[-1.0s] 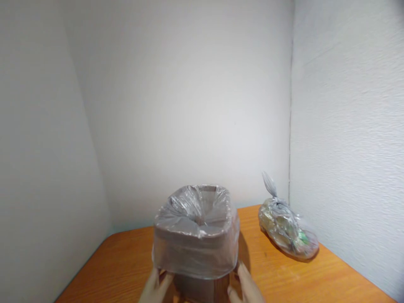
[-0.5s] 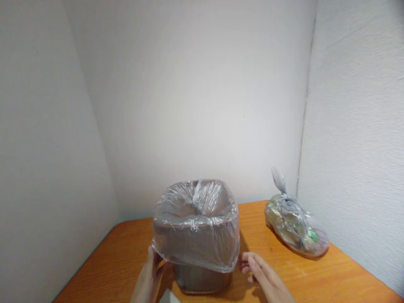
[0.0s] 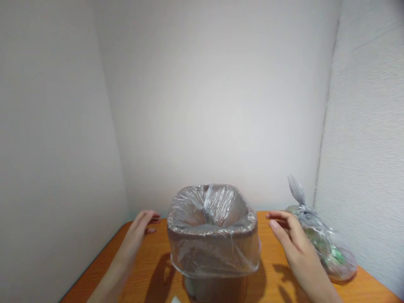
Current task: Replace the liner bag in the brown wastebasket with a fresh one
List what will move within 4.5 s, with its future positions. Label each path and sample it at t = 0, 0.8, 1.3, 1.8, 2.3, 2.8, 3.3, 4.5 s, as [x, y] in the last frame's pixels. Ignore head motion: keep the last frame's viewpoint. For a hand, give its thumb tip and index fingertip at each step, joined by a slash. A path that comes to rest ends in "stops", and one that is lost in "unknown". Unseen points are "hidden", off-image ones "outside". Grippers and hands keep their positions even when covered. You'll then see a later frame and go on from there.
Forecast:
brown wastebasket: [213, 248] [248, 281] [244, 292] [231, 265] [235, 261] [222, 239] [212, 235] [215, 239]
empty translucent gray liner bag: [213, 226] [248, 273] [245, 272] [232, 247] [236, 253] [225, 232] [214, 213] [217, 228]
left hand: [159, 212]/[162, 216] [188, 248]/[193, 250] [190, 269]/[193, 252] [181, 254]/[185, 245] [180, 255]/[183, 241] [188, 204]/[190, 213] [177, 186]/[182, 211] [165, 233]/[179, 236]
right hand: [270, 221]/[267, 214] [200, 261]/[205, 267] unknown

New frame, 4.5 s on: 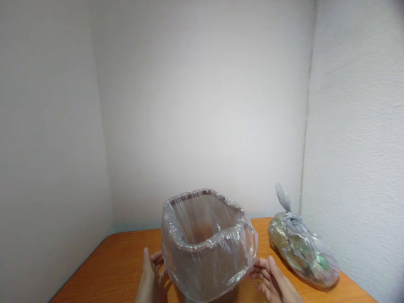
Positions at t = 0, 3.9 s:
left hand: [152, 248]/[167, 251] [162, 253]/[168, 257]

